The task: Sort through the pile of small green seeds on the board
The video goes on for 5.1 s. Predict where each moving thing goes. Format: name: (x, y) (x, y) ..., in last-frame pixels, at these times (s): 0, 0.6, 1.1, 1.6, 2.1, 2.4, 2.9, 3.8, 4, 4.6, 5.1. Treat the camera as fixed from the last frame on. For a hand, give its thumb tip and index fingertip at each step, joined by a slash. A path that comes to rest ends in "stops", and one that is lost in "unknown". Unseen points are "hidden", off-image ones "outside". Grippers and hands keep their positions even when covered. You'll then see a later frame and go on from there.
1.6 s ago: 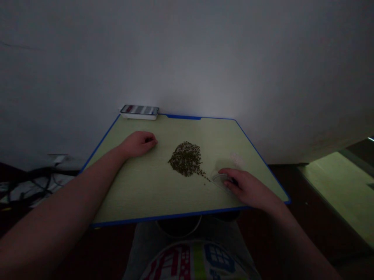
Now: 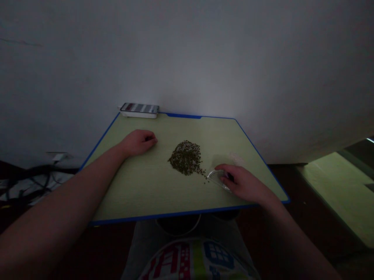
clear plastic scraper: (218, 178) (216, 176) (214, 175) (213, 173) (212, 176) (209, 179) (197, 196) (206, 189) (214, 182) (216, 179) (216, 178)
right hand: (223, 178)/(214, 173) (221, 177)/(213, 169) (219, 177)/(211, 170) (218, 174)/(210, 166) (218, 177)/(210, 170) (214, 181)/(206, 172) (205, 198)/(194, 188) (213, 191)/(206, 180) (218, 184)/(212, 175) (219, 181)/(215, 172) (220, 181)/(216, 171)

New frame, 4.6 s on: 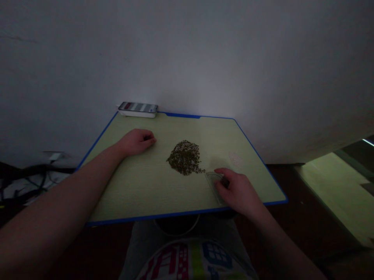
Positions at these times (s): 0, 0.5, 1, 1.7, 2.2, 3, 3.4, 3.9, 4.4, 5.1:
clear plastic scraper: (214, 179) (215, 178) (215, 172) (230, 158) (211, 163) (212, 172) (216, 177) (213, 181) (218, 185) (215, 181)
right hand: (218, 181)/(214, 172) (218, 181)/(215, 171) (217, 175)/(215, 166) (233, 158)/(232, 151) (215, 163)/(210, 155) (215, 170)/(207, 163) (219, 176)/(210, 169) (218, 181)/(210, 174) (225, 186)/(217, 178) (221, 182)/(213, 174)

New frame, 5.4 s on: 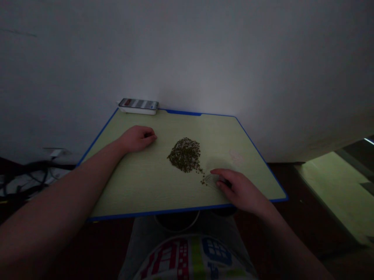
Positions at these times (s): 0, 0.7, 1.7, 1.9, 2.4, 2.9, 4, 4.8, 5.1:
clear plastic scraper: (213, 180) (212, 179) (213, 177) (211, 177) (215, 174) (211, 175) (215, 172) (214, 173) (212, 173)
right hand: (220, 182)/(210, 173) (219, 181)/(209, 172) (219, 179)/(211, 171) (217, 179)/(208, 170) (220, 177)/(214, 167) (218, 178)/(210, 168) (221, 174)/(215, 165) (219, 175)/(213, 167) (217, 175)/(211, 166)

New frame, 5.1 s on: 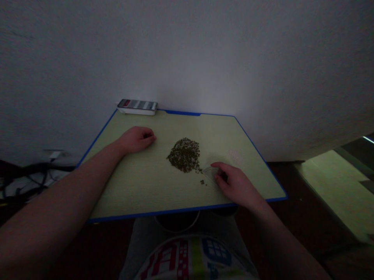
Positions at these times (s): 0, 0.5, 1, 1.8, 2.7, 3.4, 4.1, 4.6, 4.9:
clear plastic scraper: (212, 173) (213, 173) (215, 169) (216, 163) (225, 158) (212, 173) (211, 173) (219, 170) (217, 168)
right hand: (217, 175)/(211, 166) (218, 175)/(212, 166) (219, 172)/(215, 163) (220, 164)/(217, 156) (230, 159)/(225, 150) (218, 175)/(211, 166) (215, 176)/(210, 166) (223, 173)/(220, 164) (221, 172)/(218, 162)

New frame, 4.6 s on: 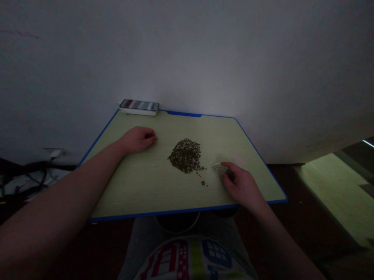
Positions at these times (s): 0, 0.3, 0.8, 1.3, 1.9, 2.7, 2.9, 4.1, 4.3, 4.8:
clear plastic scraper: (220, 171) (218, 169) (230, 161) (214, 171) (215, 171) (219, 171) (218, 173) (229, 142) (217, 143) (207, 157)
right hand: (224, 174)/(220, 165) (222, 173)/(218, 163) (235, 163)/(231, 154) (221, 171)/(213, 164) (219, 173)/(216, 164) (222, 173)/(219, 164) (220, 174)/(217, 164) (235, 145)/(229, 136) (223, 144)/(217, 137) (216, 156)/(205, 153)

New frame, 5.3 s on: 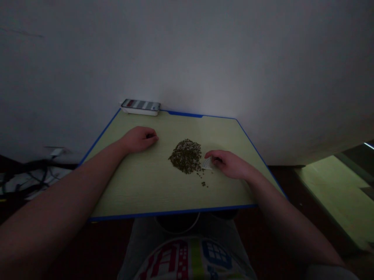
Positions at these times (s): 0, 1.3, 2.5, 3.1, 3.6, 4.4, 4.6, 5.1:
clear plastic scraper: (207, 163) (209, 173) (208, 174) (207, 169) (202, 171) (204, 180) (199, 184) (192, 196)
right hand: (216, 161)/(204, 158) (219, 171)/(207, 166) (216, 172)/(205, 165) (213, 168)/(203, 161) (211, 169)/(197, 164) (211, 183)/(205, 172) (206, 185)/(199, 173) (200, 198)/(193, 185)

